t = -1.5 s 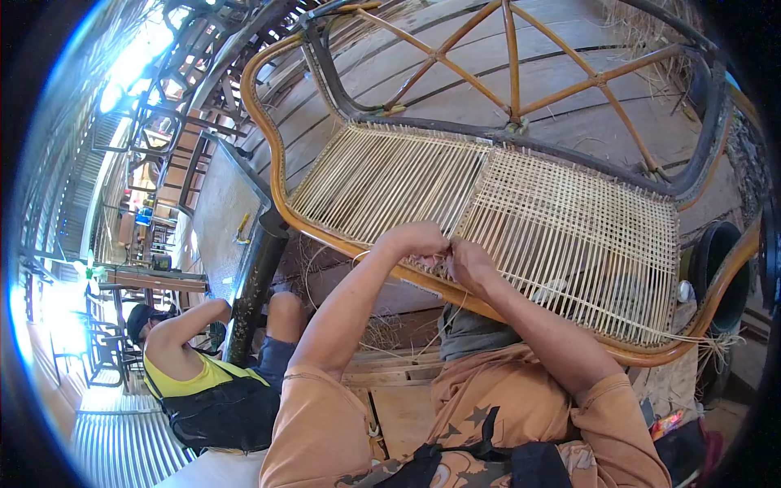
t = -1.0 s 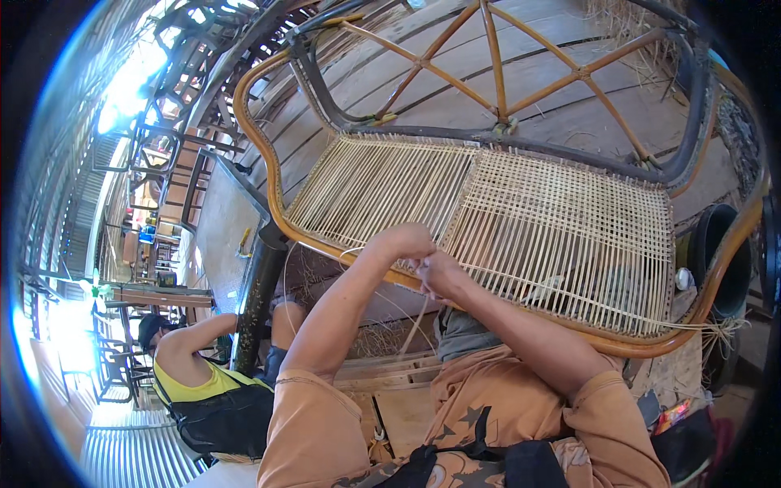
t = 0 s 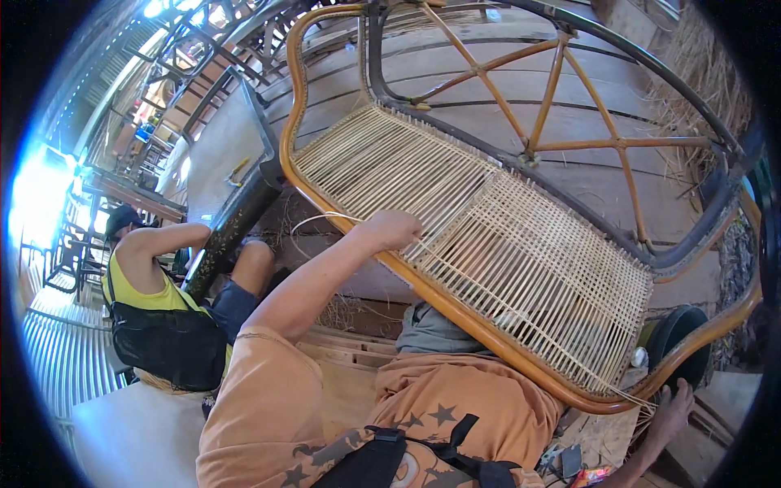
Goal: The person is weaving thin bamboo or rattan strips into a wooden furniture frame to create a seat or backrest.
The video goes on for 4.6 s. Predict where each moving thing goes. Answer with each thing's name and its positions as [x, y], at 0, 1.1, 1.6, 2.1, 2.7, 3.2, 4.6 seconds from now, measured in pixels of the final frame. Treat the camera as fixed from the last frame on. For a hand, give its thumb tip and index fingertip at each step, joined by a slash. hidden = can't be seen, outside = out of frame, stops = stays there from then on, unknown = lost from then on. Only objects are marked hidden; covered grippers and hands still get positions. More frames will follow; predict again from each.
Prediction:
thin rattan strip: hidden hidden hidden hidden hidden [440, 195] [426, 241]
long doubled rattan guide strip: [506, 310] [499, 301] [526, 324] [522, 324] [492, 299] [481, 292] [512, 313]
left hand: [414, 240]/[413, 237] [409, 253]/[410, 242] [413, 254]/[407, 249] [404, 249]/[398, 243] [339, 203]/[335, 207] [415, 239]/[412, 238] [415, 240]/[416, 241]
right hand: [673, 391]/[684, 382] [634, 386]/[639, 379] [446, 286]/[447, 282] [443, 264]/[441, 259] [528, 208]/[521, 222] [444, 243]/[440, 243] [422, 253]/[422, 247]

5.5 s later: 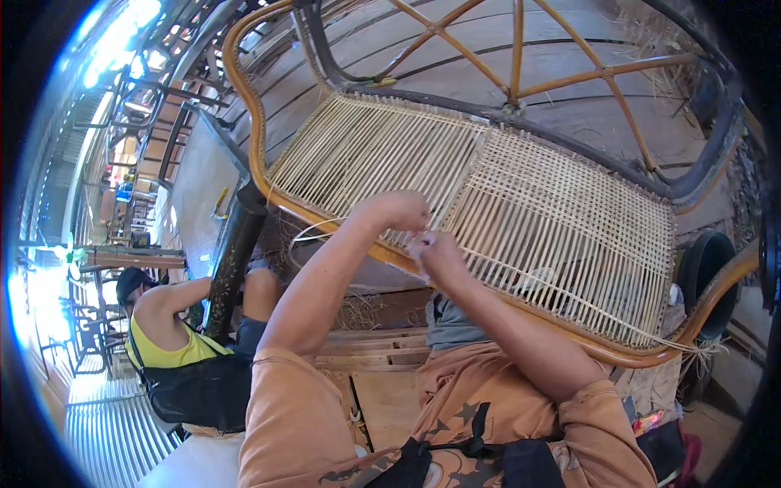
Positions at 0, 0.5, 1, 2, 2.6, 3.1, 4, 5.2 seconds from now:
thin rattan strip: [425, 234] [422, 234] [419, 233] [405, 195] [419, 236] [450, 258] [540, 280] [546, 292]
long doubled rattan guide strip: [531, 278] [519, 279] [524, 275] [531, 285] [542, 292] [542, 290] [549, 296] [553, 296]
left hand: [422, 231]/[413, 231] [410, 237]/[400, 232] [415, 228]/[413, 229] [435, 238]/[430, 231] [425, 231]/[413, 222] [420, 228]/[415, 224] [418, 211]/[406, 208] [425, 213]/[413, 214]
right hand: [412, 247]/[413, 256] [626, 284]/[625, 278] [668, 337]/[671, 336] [697, 350]/[699, 345] [680, 350]/[690, 341] [662, 334]/[667, 335] [736, 374]/[739, 378] [666, 337]/[670, 339]

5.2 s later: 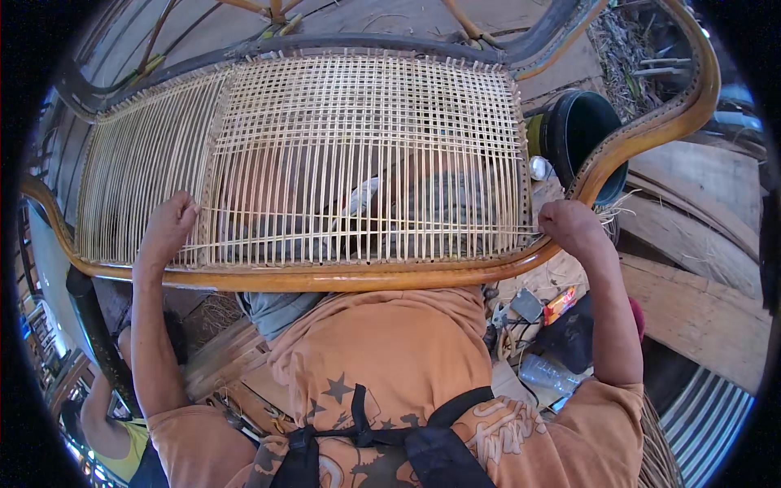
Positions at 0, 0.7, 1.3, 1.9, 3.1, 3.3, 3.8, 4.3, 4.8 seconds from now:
thin rattan strip: [366, 218] [366, 206] [351, 156] [351, 156] [373, 155] [364, 175] [349, 177] [333, 182] [338, 182]
long doubled rattan guide strip: [366, 233] [366, 233] [366, 233] [320, 234] [378, 230] stops
left hand: [194, 206]/[186, 212] [206, 202]/[197, 205] [200, 243]/[195, 230] [161, 232]/[154, 235] [380, 143]/[378, 127] [517, 160]/[514, 148] [526, 175]/[530, 166] stops
right hand: [544, 226]/[550, 225] [563, 158]/[564, 164] [552, 229]/[551, 222] [571, 236]/[574, 240] [565, 170]/[568, 162] [625, 203]/[626, 194] [536, 184]/[537, 174] [535, 177]/[536, 171] [553, 185]/[550, 177]

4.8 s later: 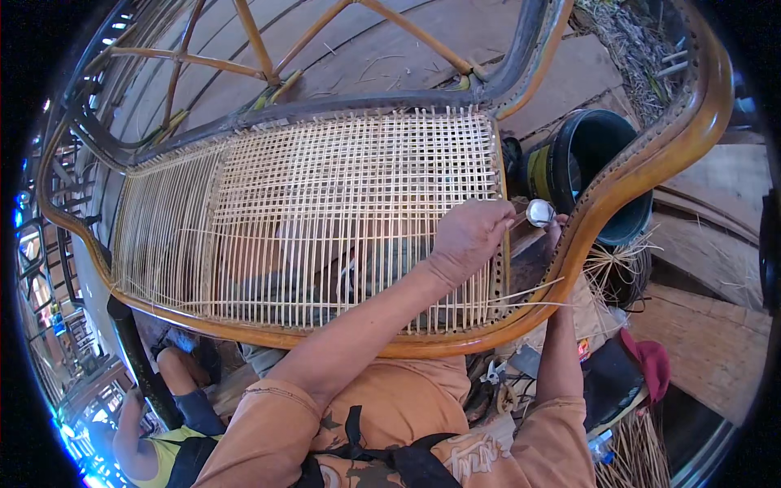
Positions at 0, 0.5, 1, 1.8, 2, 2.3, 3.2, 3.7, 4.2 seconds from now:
thin rattan strip: [336, 239] [341, 238] [348, 238] [349, 238] [350, 238] [351, 238] [336, 237] [343, 236] [355, 236]
left hand: [507, 224]/[508, 217] [510, 220]/[507, 217] [511, 215]/[505, 215] [509, 216]/[504, 215] [509, 217]/[504, 215] [508, 220]/[508, 217] [479, 226]/[485, 218] [500, 232]/[499, 230] [312, 231]/[312, 209]
right hand: [565, 226]/[563, 216] [576, 226]/[565, 220] [553, 221]/[548, 213] [546, 220]/[541, 218] [544, 220]/[539, 218] [571, 224]/[564, 217] [555, 220]/[552, 211] [604, 246]/[610, 238] [538, 242]/[540, 228]

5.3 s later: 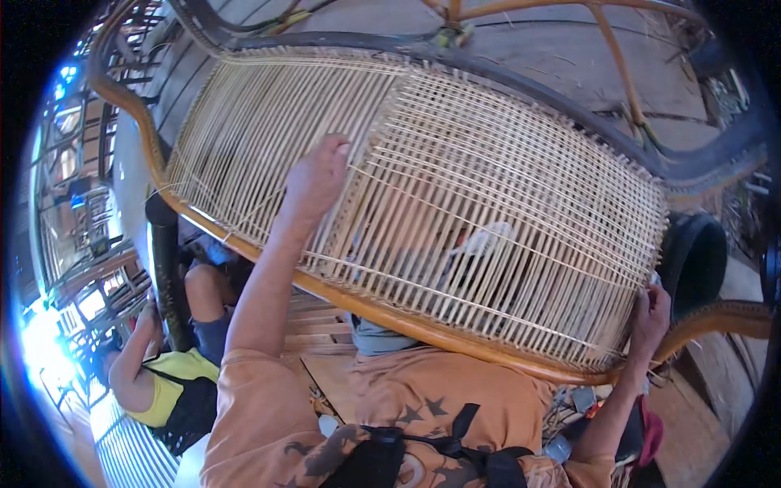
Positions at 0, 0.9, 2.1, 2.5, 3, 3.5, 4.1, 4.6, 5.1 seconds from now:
thin rattan strip: [494, 226] [484, 233] [465, 226] [490, 212] stops
knife with dark handle: hidden hidden hidden [531, 413] [531, 411] [560, 373] [589, 409] [599, 379] [449, 305]
left hand: [344, 147]/[339, 138] [320, 127]/[312, 121] [319, 107]/[305, 98] [541, 240]/[541, 217] [528, 283]/[545, 253] [527, 283]/[543, 254] [536, 289]/[549, 259] [528, 320]/[543, 294] [472, 275]/[508, 271]
right hand: [643, 292]/[651, 286] [640, 286]/[642, 289] [668, 318]/[674, 310] [571, 392]/[570, 391] [525, 408]/[532, 406] [542, 372]/[554, 360] [598, 406]/[620, 401] [599, 382]/[589, 351] [442, 336]/[451, 281]

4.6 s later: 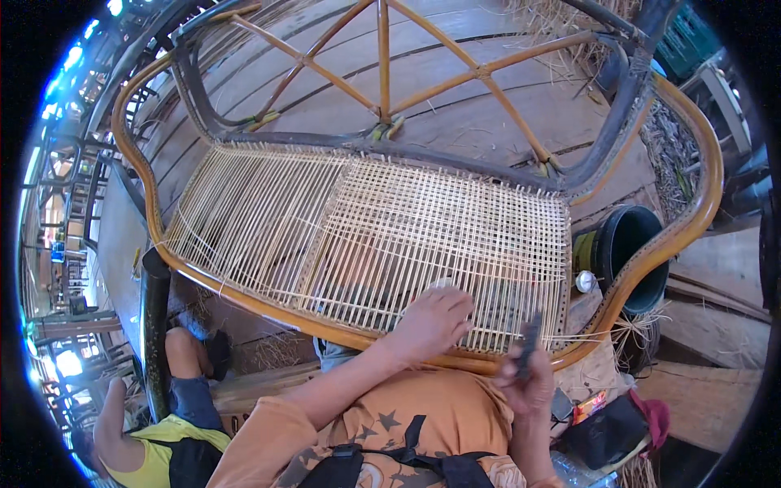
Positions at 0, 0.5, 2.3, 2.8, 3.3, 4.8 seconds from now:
thin rattan strip: [421, 260] [421, 260] [421, 260] [421, 260] [421, 260] [438, 270]
knife with dark handle: [528, 342] [384, 304] [641, 292] [615, 294] [568, 295] [579, 290]
left hand: [465, 328]/[471, 304] [415, 308]/[447, 303] unknown
right hand: [540, 355]/[523, 334] [385, 335]/[391, 303] [654, 291]/[642, 286] [611, 318]/[618, 298] [567, 321]/[569, 301] [585, 313]/[587, 297]

